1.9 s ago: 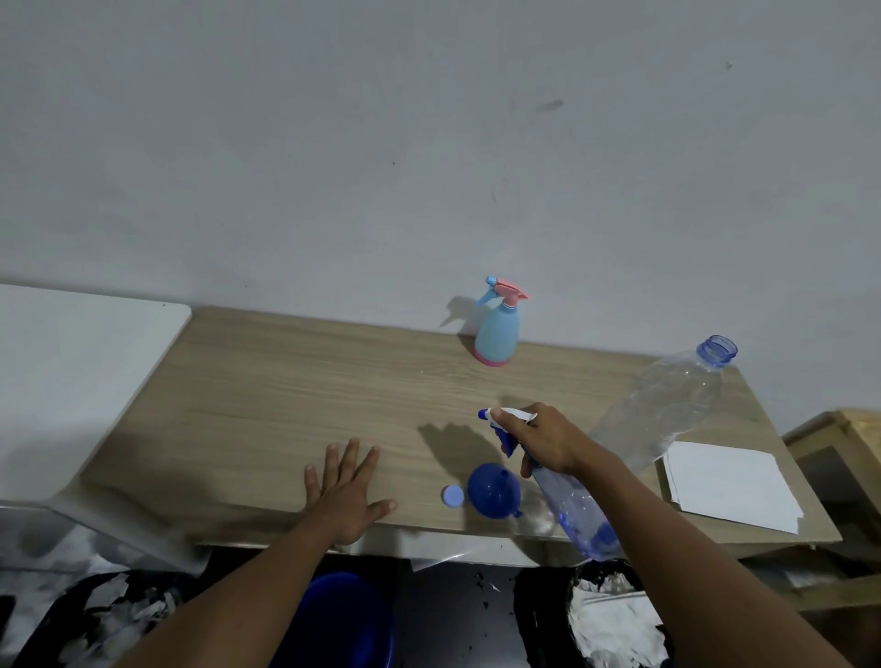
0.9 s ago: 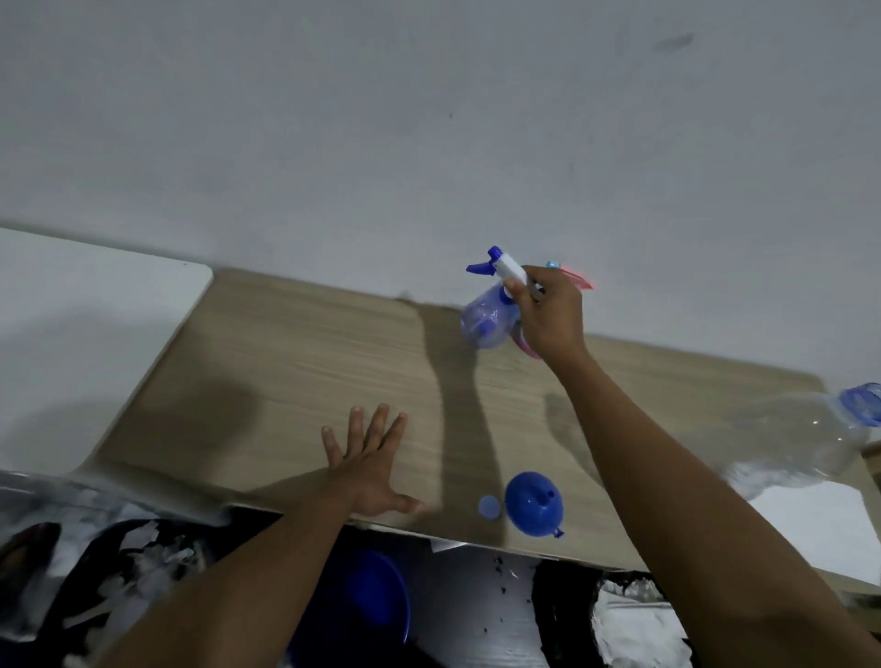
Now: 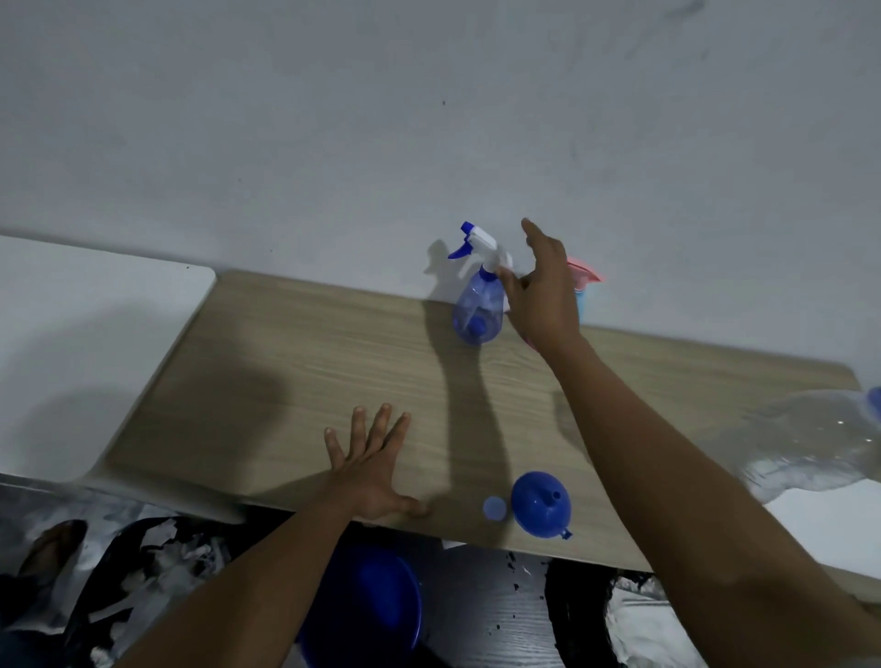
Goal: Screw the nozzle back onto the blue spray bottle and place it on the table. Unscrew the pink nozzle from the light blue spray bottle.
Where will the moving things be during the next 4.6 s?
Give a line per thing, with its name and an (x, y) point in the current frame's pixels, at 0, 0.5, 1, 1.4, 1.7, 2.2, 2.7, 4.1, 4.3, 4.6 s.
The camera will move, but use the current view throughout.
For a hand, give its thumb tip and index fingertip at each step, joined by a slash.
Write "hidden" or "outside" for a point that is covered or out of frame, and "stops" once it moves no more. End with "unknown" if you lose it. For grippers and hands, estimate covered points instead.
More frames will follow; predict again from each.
light blue bottle with pink base: (578, 303) (578, 303) (581, 311) (577, 327) (559, 377) (497, 506) (512, 537) outside outside outside
pink spray nozzle with blue trigger: (582, 273) (582, 273) (578, 271) (574, 286) (550, 335) (505, 396) (520, 382) (550, 424) (552, 425) (562, 429)
left hand: (429, 512)/(402, 411) (538, 392)/(521, 354) (556, 329)/(544, 296) (553, 332)/(541, 306) (528, 384)/(517, 349) (480, 447)/(467, 407) (497, 481)/(483, 406) (501, 564)/(503, 444) (497, 569)/(499, 445) (501, 568)/(509, 449)
right hand: (503, 271)/(523, 228) (604, 335)/(600, 330) (593, 315)/(581, 304) (582, 341)/(581, 319) (557, 388)/(549, 357) (495, 419)/(483, 400) (514, 385)/(499, 392) (532, 428)/(540, 416) (536, 429)/(545, 419) (532, 426)/(553, 423)

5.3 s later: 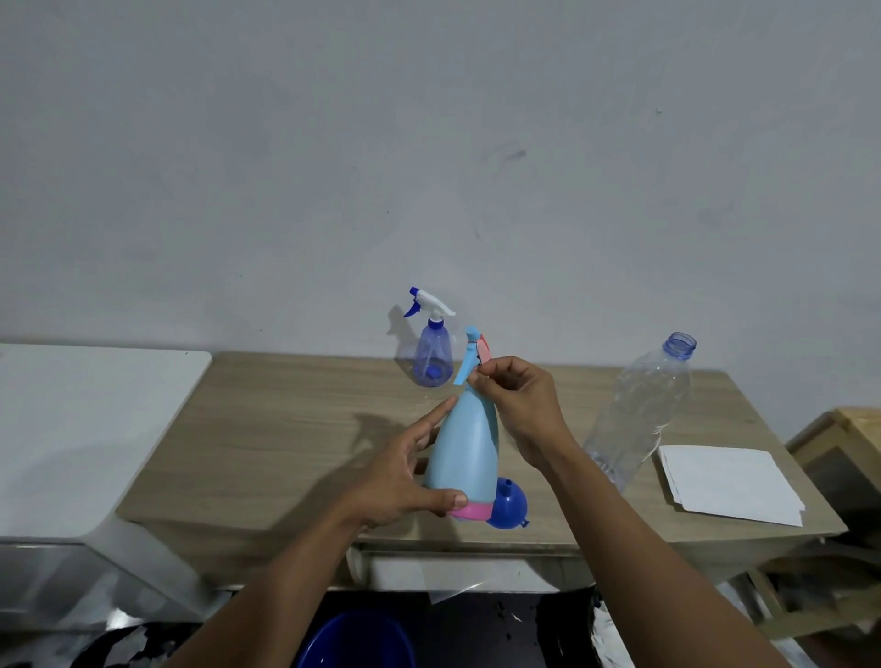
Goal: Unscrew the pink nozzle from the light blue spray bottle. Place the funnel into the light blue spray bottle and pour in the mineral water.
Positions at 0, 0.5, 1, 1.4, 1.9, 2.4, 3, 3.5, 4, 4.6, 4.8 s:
light blue bottle with pink base: (465, 453) (464, 450) (464, 450) (465, 445) (468, 444) (457, 438) (460, 433) (456, 440) stops
pink spray nozzle with blue trigger: (478, 351) (477, 347) (479, 345) (484, 342) (478, 330) (568, 258) (523, 419) (529, 423) stops
blue funnel: (508, 504) (508, 504) (508, 504) (508, 504) (508, 504) (508, 504) (508, 504) (508, 504) (500, 492) (505, 412) (494, 405)
left hand: (471, 501)/(460, 401) (467, 497)/(459, 398) (467, 496)/(461, 396) (470, 492)/(461, 393) (475, 491)/(464, 394) (477, 485)/(448, 390) (465, 468)/(451, 408) (456, 472)/(442, 427) (455, 473)/(441, 428) (446, 481)/(431, 428) (445, 479)/(436, 427)
right hand: (469, 378)/(474, 376) (474, 374)/(474, 371) (470, 376)/(473, 371) (472, 373)/(476, 367) (478, 363)/(476, 354) (557, 287)/(561, 279) (533, 435)/(527, 427) (533, 453)/(532, 434) (489, 510)/(510, 466) (496, 402)/(514, 385) (481, 398)/(492, 368)

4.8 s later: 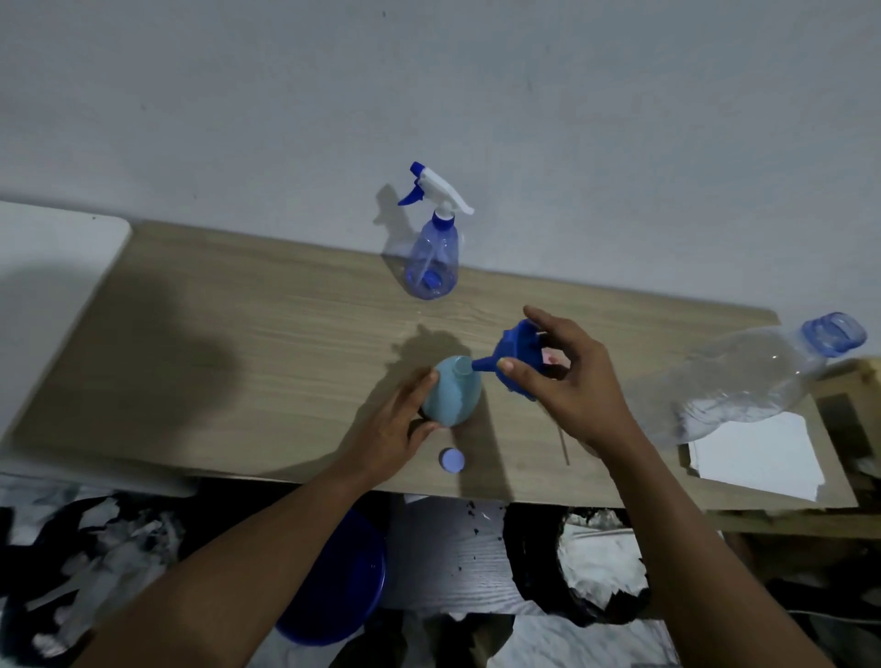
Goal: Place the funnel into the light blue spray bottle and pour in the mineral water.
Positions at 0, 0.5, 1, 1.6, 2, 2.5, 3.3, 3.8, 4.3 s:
light blue bottle with pink base: (452, 391) (451, 394) (454, 396) (474, 406) (494, 416) (501, 429) stops
blue funnel: (516, 359) (476, 342) (472, 352) stops
clear mineral water bottle: (723, 384) (723, 384) (723, 384) (708, 390) (708, 386) (658, 362) (696, 339) (699, 319) (690, 343)
left hand: (437, 427)/(433, 369) (433, 423)/(430, 370) (436, 423)/(429, 371) (476, 414)/(418, 345) (506, 398)/(463, 339) (520, 402)/(490, 358) stops
right hand: (507, 363)/(523, 311) (440, 370)/(474, 294) (521, 347)/(548, 312) (659, 422)/(749, 378) (675, 401)/(754, 353) (640, 408)/(682, 308) (631, 357)/(620, 272) (640, 339)/(613, 265) (625, 367)/(621, 280)

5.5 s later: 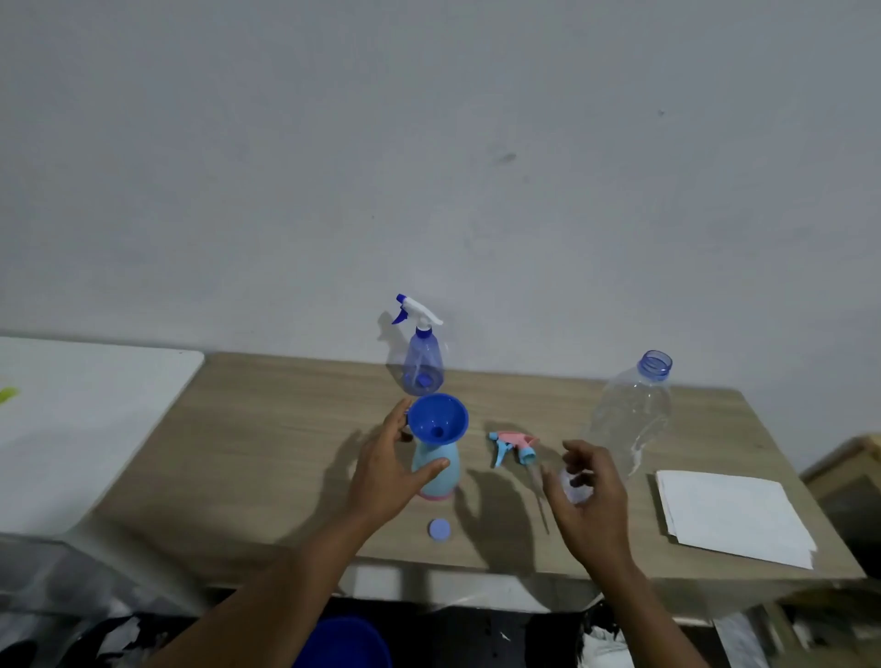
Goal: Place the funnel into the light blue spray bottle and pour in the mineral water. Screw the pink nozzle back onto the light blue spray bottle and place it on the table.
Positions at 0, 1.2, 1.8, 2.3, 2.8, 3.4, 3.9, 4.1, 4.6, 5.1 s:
light blue bottle with pink base: (436, 467) (432, 459) (430, 457) (432, 459) (432, 459) (435, 452) (447, 425) (452, 414) (458, 419) (468, 425)
pink spray nozzle with blue trigger: (512, 442) (512, 442) (512, 442) (508, 442) (509, 405) (532, 339) (523, 260) (495, 290) (482, 312) (492, 311)
blue funnel: (438, 419) (502, 478) (475, 516) (492, 522) stops
left hand: (452, 464)/(420, 397) (436, 464)/(425, 426) (435, 464)/(424, 428) (434, 466)/(424, 432) (435, 478)/(425, 431) (447, 482)/(430, 416) (458, 451)/(436, 381) (467, 442)/(440, 372) (472, 447)/(447, 374) (479, 473)/(459, 382)
right hand: (543, 471)/(561, 445) (480, 503)/(502, 439) (465, 517)/(469, 484) (506, 454)/(508, 438) (511, 412)/(510, 398) (517, 347)/(531, 331) (503, 281)/(531, 251) (486, 310)/(502, 279) (487, 344)/(493, 299) (504, 341)/(504, 307)

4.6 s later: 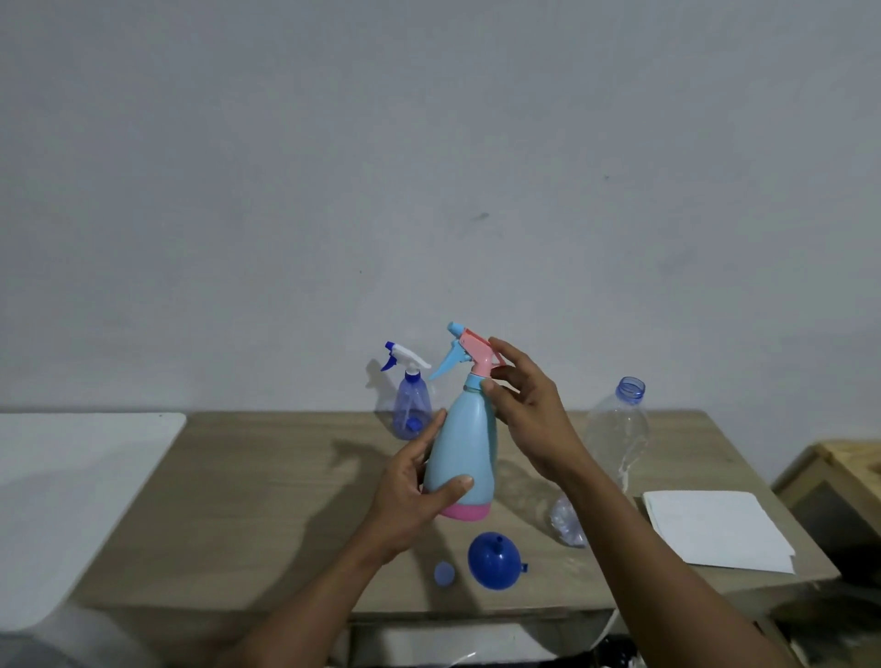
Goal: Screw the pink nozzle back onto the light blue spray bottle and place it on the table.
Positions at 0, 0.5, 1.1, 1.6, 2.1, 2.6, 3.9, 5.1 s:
light blue bottle with pink base: (463, 453) (472, 453) (473, 454) (469, 445) (466, 439) (462, 430) (570, 601) (454, 406)
pink spray nozzle with blue trigger: (472, 353) (485, 355) (509, 361) (502, 352) (498, 353) (490, 343) (525, 494) (452, 360)
left hand: (478, 478)/(448, 412) (489, 501)/(460, 418) (496, 508)/(465, 415) (490, 498)/(461, 407) (486, 488)/(455, 401) (484, 477)/(447, 395) (404, 589)/(356, 528) (403, 583)/(360, 506)
right hand: (483, 380)/(485, 340) (500, 376)/(497, 347) (496, 382)/(506, 350) (504, 371)/(501, 344) (486, 373)/(498, 338) (476, 355)/(489, 330) (504, 479)/(509, 518) (458, 372)/(457, 362)

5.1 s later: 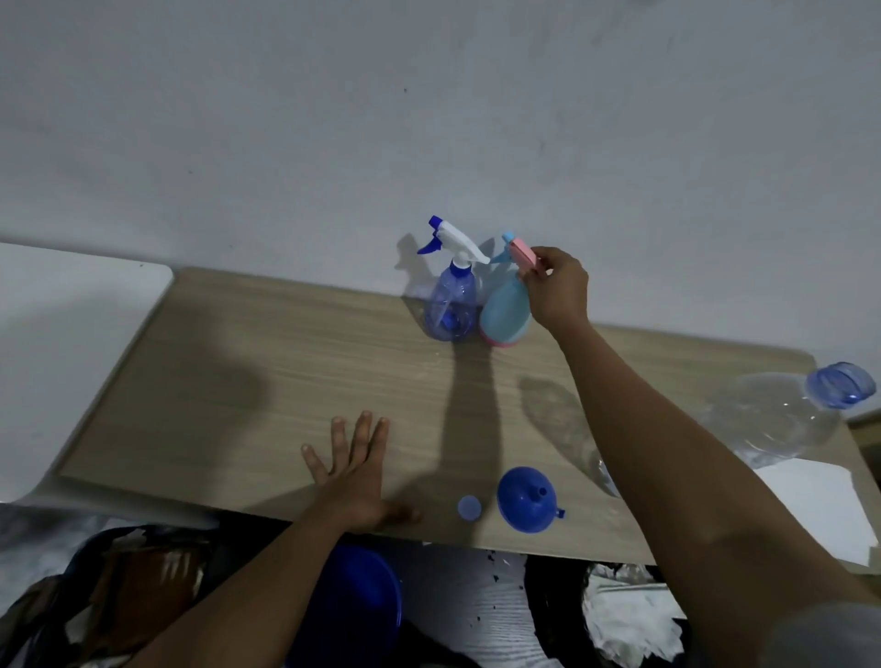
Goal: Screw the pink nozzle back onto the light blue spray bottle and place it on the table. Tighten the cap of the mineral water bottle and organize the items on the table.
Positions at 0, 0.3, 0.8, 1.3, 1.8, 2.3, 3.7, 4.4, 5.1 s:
clear mineral water bottle: (750, 424) (750, 424) (750, 424) (750, 424) (750, 424) (737, 458) (770, 471) (762, 474) (759, 473)
small blue bottle cap: (469, 508) (469, 508) (469, 508) (474, 520) (787, 498) (850, 380) (829, 377) (845, 386) (844, 386)
left hand: (425, 518)/(381, 418) (423, 517)/(379, 419) (426, 512)/(396, 434) (423, 517)/(415, 465) (604, 468)/(572, 408) (782, 459)/(748, 369) (793, 492)/(809, 401) (782, 488)/(789, 397) (774, 486)/(788, 396)
right hand: (525, 273)/(526, 258) (542, 308)/(573, 276) (549, 545)/(542, 529) (489, 537)/(475, 509) (788, 503)/(782, 486) outside/(855, 349) (876, 384)/(821, 360) (874, 405)/(856, 368) (851, 413)/(850, 391)

